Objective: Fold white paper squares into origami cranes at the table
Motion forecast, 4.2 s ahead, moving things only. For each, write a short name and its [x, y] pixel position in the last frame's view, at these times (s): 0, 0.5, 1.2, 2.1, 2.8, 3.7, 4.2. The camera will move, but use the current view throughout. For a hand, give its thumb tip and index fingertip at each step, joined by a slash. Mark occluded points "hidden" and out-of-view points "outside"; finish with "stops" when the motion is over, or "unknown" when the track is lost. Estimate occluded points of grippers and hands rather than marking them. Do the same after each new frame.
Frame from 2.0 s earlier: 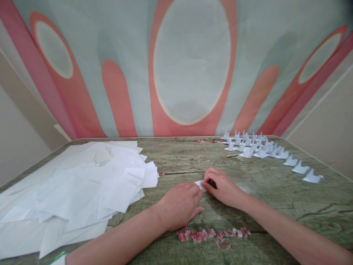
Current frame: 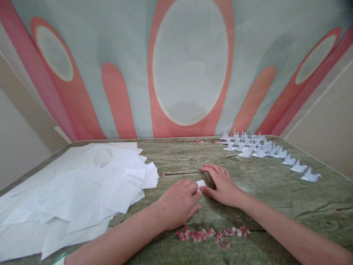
left hand: [202, 210]/[202, 196] [201, 209]/[201, 198] [203, 210]/[203, 195] [192, 189]/[196, 184] [195, 189]/[195, 189] [195, 185]/[195, 187] [194, 185]/[195, 186]
right hand: [202, 187]/[202, 170] [205, 183]/[203, 167] [206, 191]/[202, 192] [202, 191]/[197, 189] [204, 192]/[197, 191] [223, 196]/[198, 186] [225, 199]/[199, 191]

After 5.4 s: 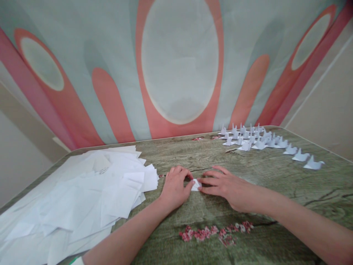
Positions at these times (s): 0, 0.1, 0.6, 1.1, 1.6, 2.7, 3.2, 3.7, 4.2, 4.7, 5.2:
left hand: [193, 183]/[191, 180] [192, 182]/[191, 180] [192, 192]/[199, 186] [193, 195]/[198, 187] [193, 192]/[198, 187] [183, 189]/[195, 182] [187, 193]/[198, 184] [193, 190]/[196, 188] [195, 190]/[191, 181] [195, 190]/[193, 185] [194, 189]/[196, 191]
right hand: [222, 196]/[199, 192] [224, 196]/[199, 192] [222, 196]/[199, 192] [220, 195]/[198, 190] [206, 195]/[199, 190] [207, 196]/[198, 192] [208, 197]/[199, 192] [208, 187]/[200, 188] [202, 189]/[201, 184] [202, 190]/[200, 186] [203, 188]/[202, 191]

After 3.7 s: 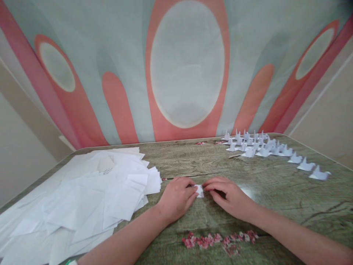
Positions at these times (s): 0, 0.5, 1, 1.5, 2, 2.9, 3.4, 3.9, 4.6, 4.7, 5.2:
left hand: [197, 194]/[199, 193] [198, 195]/[195, 186] [199, 195]/[197, 189] [198, 193]/[200, 196] [199, 197]/[200, 197] [201, 199]/[201, 200] [201, 200]/[201, 201] [203, 201]/[201, 201] [202, 198]/[201, 200] [201, 197]/[201, 199] [201, 194]/[202, 197]
right hand: [212, 192]/[204, 194] [206, 195]/[204, 190] [205, 196]/[203, 191] [207, 193]/[206, 196] [208, 193]/[208, 198] unknown

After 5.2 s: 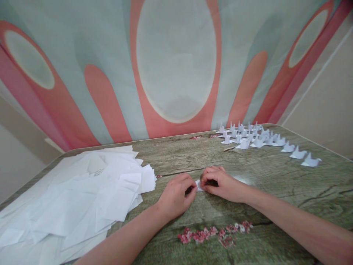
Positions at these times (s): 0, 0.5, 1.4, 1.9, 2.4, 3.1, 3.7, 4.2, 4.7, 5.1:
left hand: [195, 189]/[197, 192] [194, 188]/[197, 191] [194, 188]/[197, 192] [194, 188]/[197, 189] [202, 213]/[201, 192] [204, 212]/[199, 192] [199, 204]/[197, 195] [196, 206]/[198, 192] [192, 196]/[198, 186] [194, 196]/[199, 186]
right hand: [204, 188]/[204, 189] [204, 188]/[204, 189] [218, 195]/[199, 193] [215, 197]/[197, 192] [213, 199]/[198, 191] [212, 199]/[199, 192] [211, 196]/[202, 194] [215, 182]/[198, 178] [209, 189]/[201, 186] [207, 192]/[202, 193]

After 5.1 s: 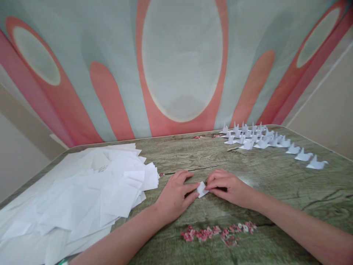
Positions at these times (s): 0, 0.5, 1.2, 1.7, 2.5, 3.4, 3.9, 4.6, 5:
left hand: [197, 194]/[203, 185] [197, 194]/[201, 184] [195, 192]/[201, 185] [198, 195]/[200, 187] [198, 200]/[199, 200] [197, 195]/[196, 196] [197, 195]/[196, 196] [198, 191]/[198, 193] [198, 189]/[198, 191]

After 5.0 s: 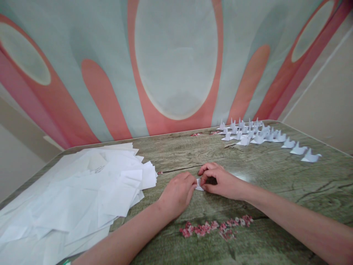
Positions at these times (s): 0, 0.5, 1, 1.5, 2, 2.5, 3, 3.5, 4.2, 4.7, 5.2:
left hand: [196, 186]/[196, 188] [195, 186]/[196, 189] [195, 186]/[196, 188] [194, 185]/[197, 185] [192, 184]/[196, 185] [190, 182]/[191, 183] [192, 181]/[190, 180] [191, 183]/[190, 183] [178, 209]/[195, 195] [182, 206]/[196, 195] [183, 206]/[195, 193]
right hand: [205, 188]/[203, 187] [203, 186]/[203, 189] [203, 188]/[203, 188] [202, 187]/[201, 184] [205, 181]/[200, 179] [204, 187]/[199, 184] [201, 187]/[198, 189] [197, 188]/[197, 189] [197, 186]/[198, 190] [199, 186]/[200, 189] [201, 186]/[200, 188]

